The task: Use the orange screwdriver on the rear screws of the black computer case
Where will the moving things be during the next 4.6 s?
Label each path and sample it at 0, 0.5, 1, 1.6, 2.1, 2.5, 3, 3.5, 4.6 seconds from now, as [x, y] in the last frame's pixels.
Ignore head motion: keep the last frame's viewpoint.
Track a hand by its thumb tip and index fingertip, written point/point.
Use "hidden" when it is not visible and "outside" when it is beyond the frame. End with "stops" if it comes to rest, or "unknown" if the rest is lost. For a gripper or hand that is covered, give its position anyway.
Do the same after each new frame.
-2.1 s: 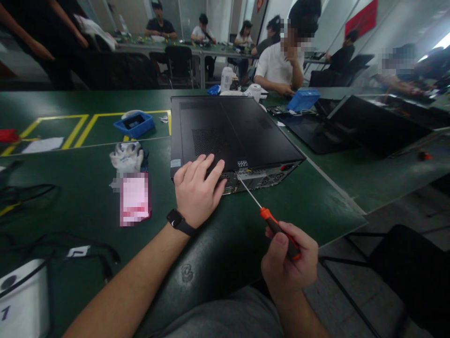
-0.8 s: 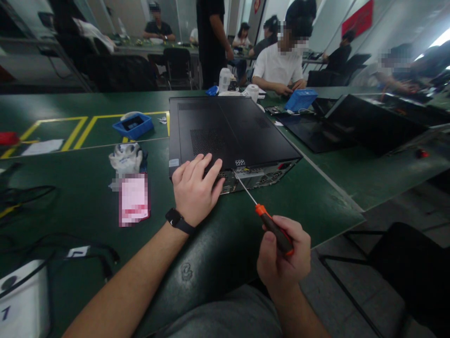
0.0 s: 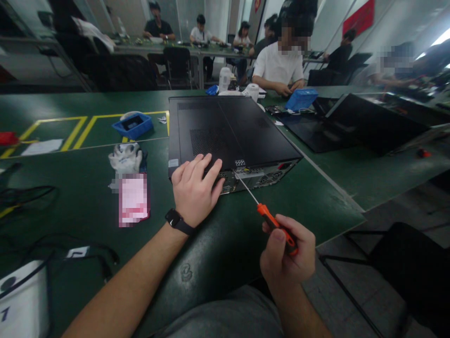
right hand: [271, 229]/[280, 218] [271, 230]/[280, 219] [272, 232]/[279, 218] [269, 231]/[278, 218] [268, 231]/[271, 219] stops

